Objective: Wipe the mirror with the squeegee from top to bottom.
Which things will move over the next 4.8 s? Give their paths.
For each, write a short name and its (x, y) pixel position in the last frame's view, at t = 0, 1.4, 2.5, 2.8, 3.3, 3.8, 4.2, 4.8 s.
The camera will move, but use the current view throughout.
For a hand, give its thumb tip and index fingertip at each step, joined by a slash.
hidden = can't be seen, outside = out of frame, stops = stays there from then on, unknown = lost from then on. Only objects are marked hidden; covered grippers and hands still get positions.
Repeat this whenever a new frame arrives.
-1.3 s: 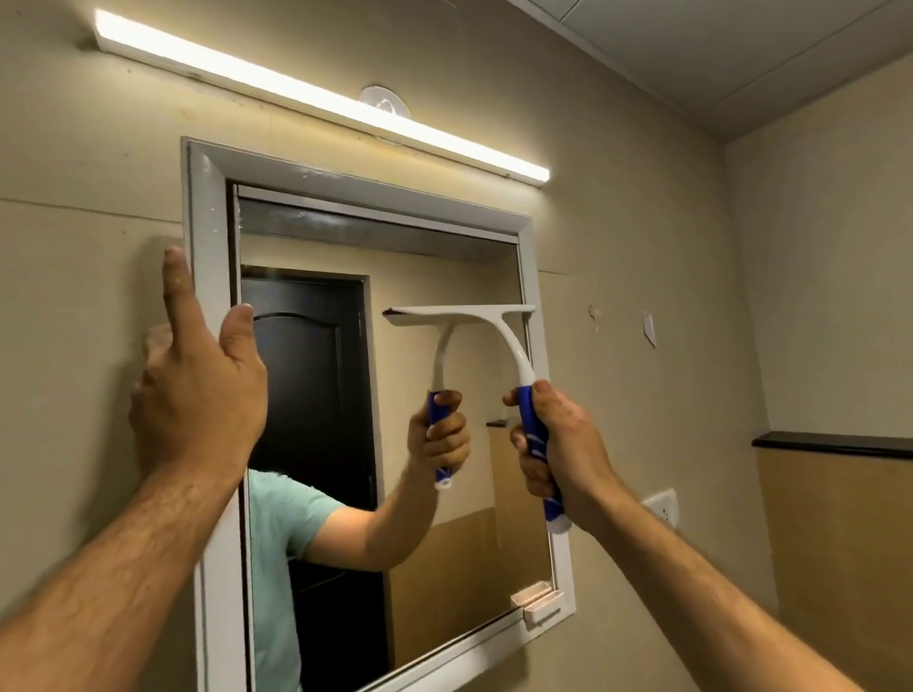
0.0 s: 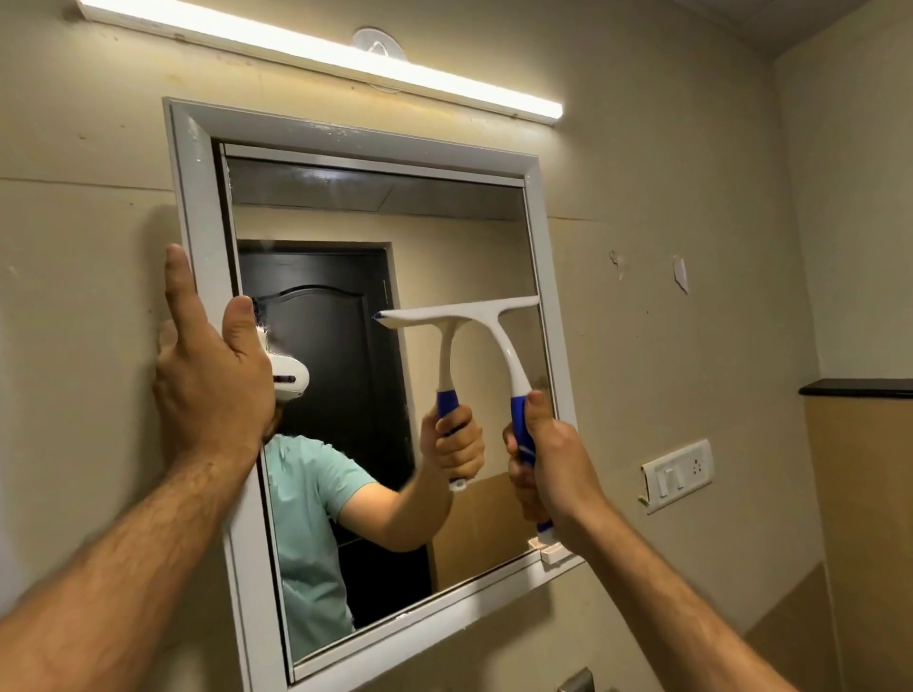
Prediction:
white and blue squeegee: (518, 378) (528, 516) (519, 547) (500, 431) (516, 472) (546, 526) (520, 457) (534, 478)
left hand: (236, 299)/(165, 246) (242, 337)/(172, 288) (240, 340)/(167, 292) (239, 340)/(165, 293) (237, 342)/(165, 300) (239, 422)/(174, 383) (243, 438)/(177, 399) (244, 442)/(175, 406)
right hand: (533, 389)/(504, 449) (541, 542)/(518, 582) (535, 575)/(513, 613) (512, 465)/(495, 473) (530, 517)/(511, 499) (566, 576)/(537, 594) (539, 508)/(530, 463) (560, 546)/(549, 485)

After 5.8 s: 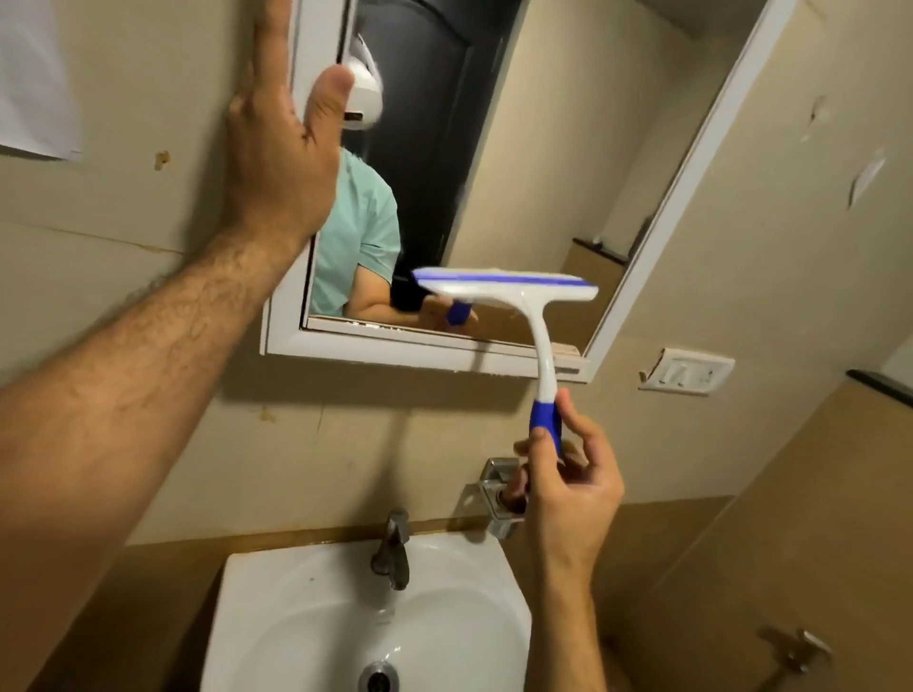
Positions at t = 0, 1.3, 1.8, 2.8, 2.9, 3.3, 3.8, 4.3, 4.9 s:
white and blue squeegee: (546, 384) (587, 370) (568, 407) (562, 409) (556, 426) (576, 394) (533, 397) (491, 363) (458, 347)
left hand: (340, 49)/outside (331, 133)/(261, 55) (335, 134)/(270, 52) (332, 144)/(269, 52) (327, 141)/(261, 51) (329, 140)/(267, 45) (330, 137)/(264, 63) (331, 138)/(268, 47) (284, 138)/(269, 71)
right hand: (537, 431)/(556, 391) (580, 390)/(600, 350) (562, 430)/(579, 388) (557, 434)/(574, 394) (552, 452)/(567, 411) (571, 420)/(591, 378) (525, 423)/(544, 380) (481, 397)/(502, 342) (445, 388)/(464, 327)

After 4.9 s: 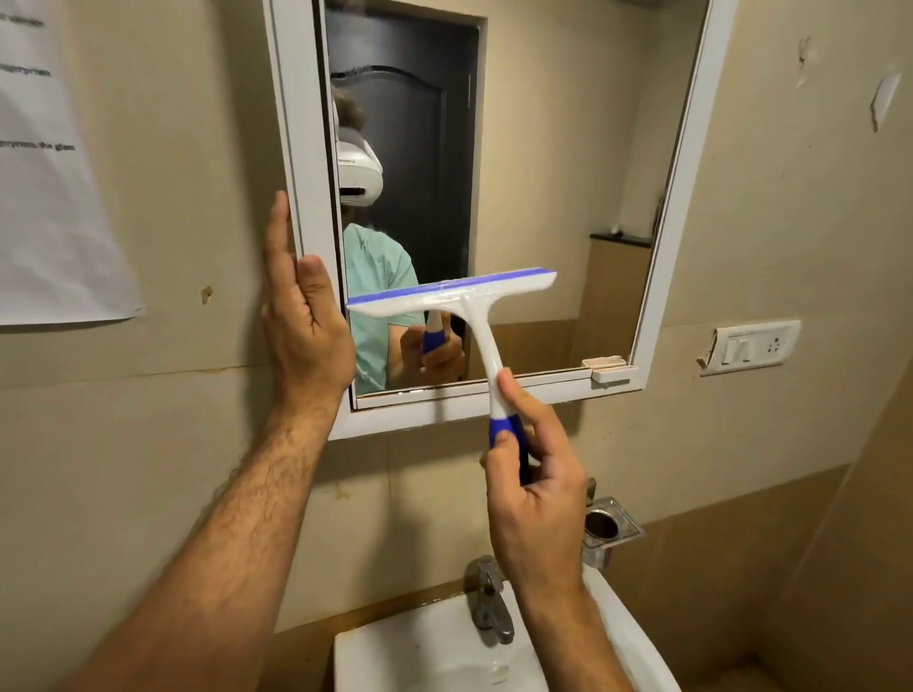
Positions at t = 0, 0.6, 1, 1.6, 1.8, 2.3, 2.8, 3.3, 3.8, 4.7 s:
white and blue squeegee: (499, 397) (488, 432) (495, 448) (484, 478) (487, 489) (515, 447) (529, 454) (573, 455) (640, 357) (658, 416)
left hand: (301, 254)/(277, 202) (284, 265)/(279, 206) (312, 257)/(284, 210) (315, 249)/(274, 195) (337, 250)/(277, 199) stops
right hand: (497, 439)/(500, 378) (486, 474)/(488, 415) (497, 483)/(491, 430) (486, 509)/(474, 463) (487, 521)/(479, 472) (528, 464)/(517, 412) (536, 469)/(526, 416) (584, 468)/(562, 414) (655, 374)/(641, 324) (673, 437)/(656, 389)

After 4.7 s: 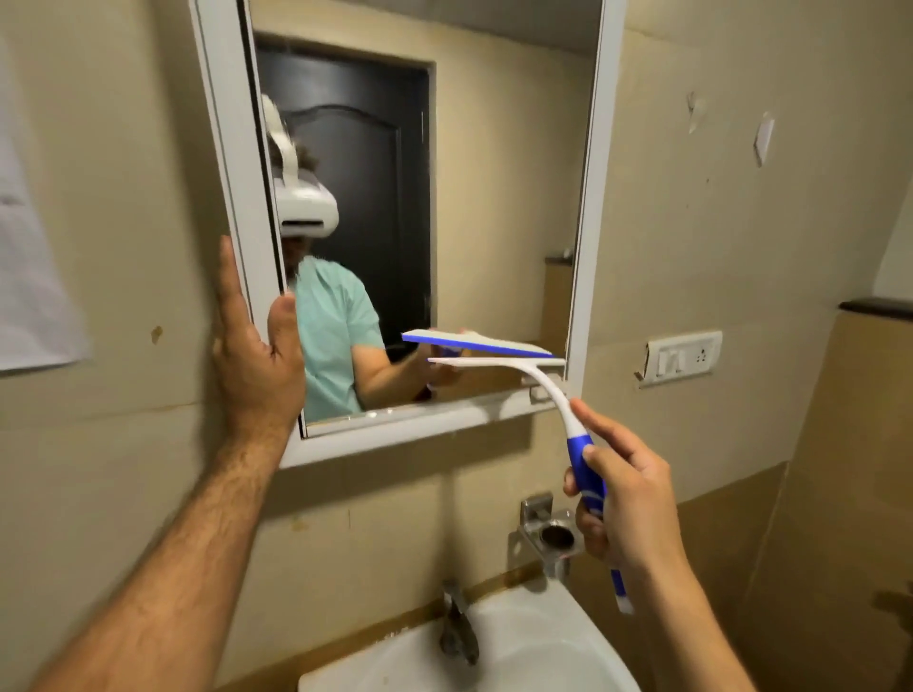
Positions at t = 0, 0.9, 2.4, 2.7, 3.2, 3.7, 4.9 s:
white and blue squeegee: (573, 425) outside (460, 22) (548, 43) (546, 194) (413, 0) (404, 127)
left hand: (279, 291)/(219, 245) (256, 97)/(191, 2) (263, 108)/(197, 41) (262, 108)/(200, 42) (260, 108)/(195, 48) (258, 107)/(194, 42) (210, 99)/(187, 48)
right hand: (588, 443)/(569, 401) (378, 38)/outside (447, 63)/outside (531, 80)/(560, 6) (521, 234)/(542, 170) (380, 46)/outside (387, 170)/(397, 112)

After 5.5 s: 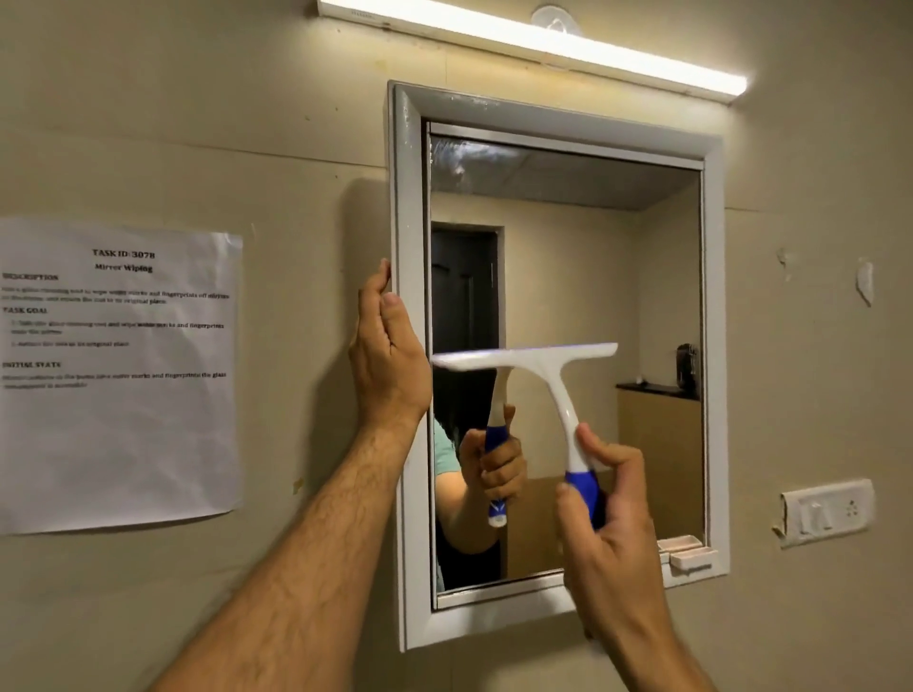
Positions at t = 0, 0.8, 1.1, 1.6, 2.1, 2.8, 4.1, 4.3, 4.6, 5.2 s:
white and blue squeegee: (575, 449) (562, 407) (566, 494) (580, 609) (587, 682) (608, 616) (585, 664) (589, 679) outside outside
left hand: (383, 297)/(382, 266) (385, 318)/(379, 281) (386, 364)/(379, 327) (382, 380)/(379, 345) (413, 404)/(384, 365) (398, 413)/(380, 373) (396, 423)/(380, 383) (412, 416)/(383, 376) (412, 418)/(381, 379) (410, 422)/(378, 383)
right hand: (551, 480)/(565, 439) (535, 429)/(559, 387) (540, 524)/(555, 487) (558, 646)/(569, 604) outside/(579, 668) (593, 648)/(606, 611) outside/(581, 657) outside/(582, 673) outside/(589, 690) outside/(635, 687)

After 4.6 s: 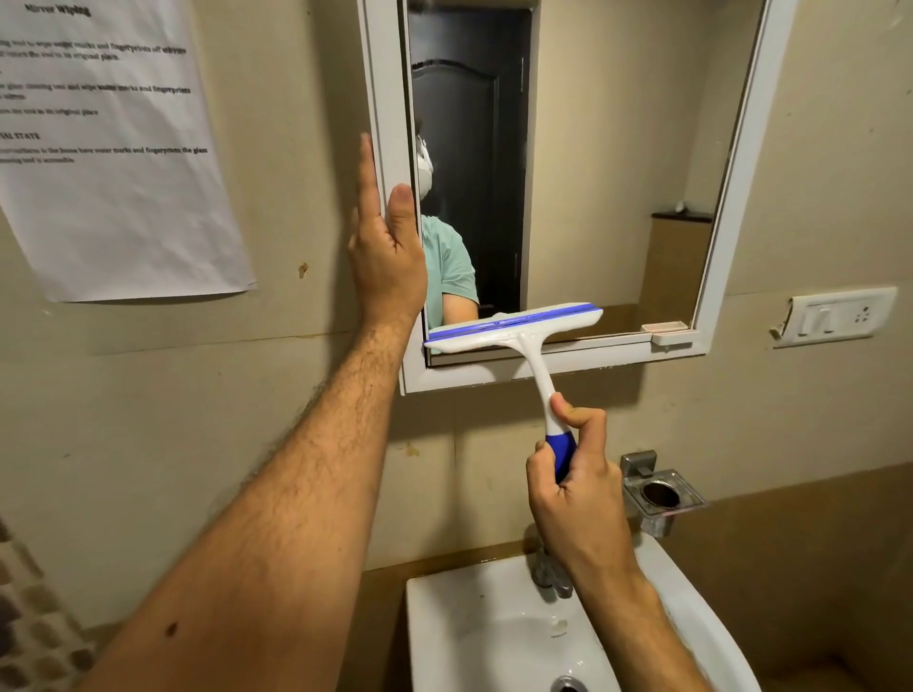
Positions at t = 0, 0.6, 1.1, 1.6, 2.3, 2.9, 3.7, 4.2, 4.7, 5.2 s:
white and blue squeegee: (553, 419) (591, 413) (825, 7) (751, 11) (688, 301) (710, 264) (629, 289) (612, 247) (574, 350) (550, 319)
left hand: (395, 184)/(361, 143) (394, 189)/(360, 148) (395, 97)/(356, 21) (395, 104)/(359, 22) (393, 187)/(363, 122) (395, 175)/(367, 124) (389, 179)/(361, 121) (393, 203)/(363, 151) (391, 250)/(371, 203) (392, 267)/(376, 226)
right hand: (539, 443)/(548, 409) (576, 433)/(585, 402) (797, 12)/outside (731, 13)/outside (665, 312)/(684, 291) (698, 282)/(710, 245) (610, 308)/(623, 282) (595, 265)/(611, 230) (561, 371)/(565, 342) (535, 341)/(542, 308)

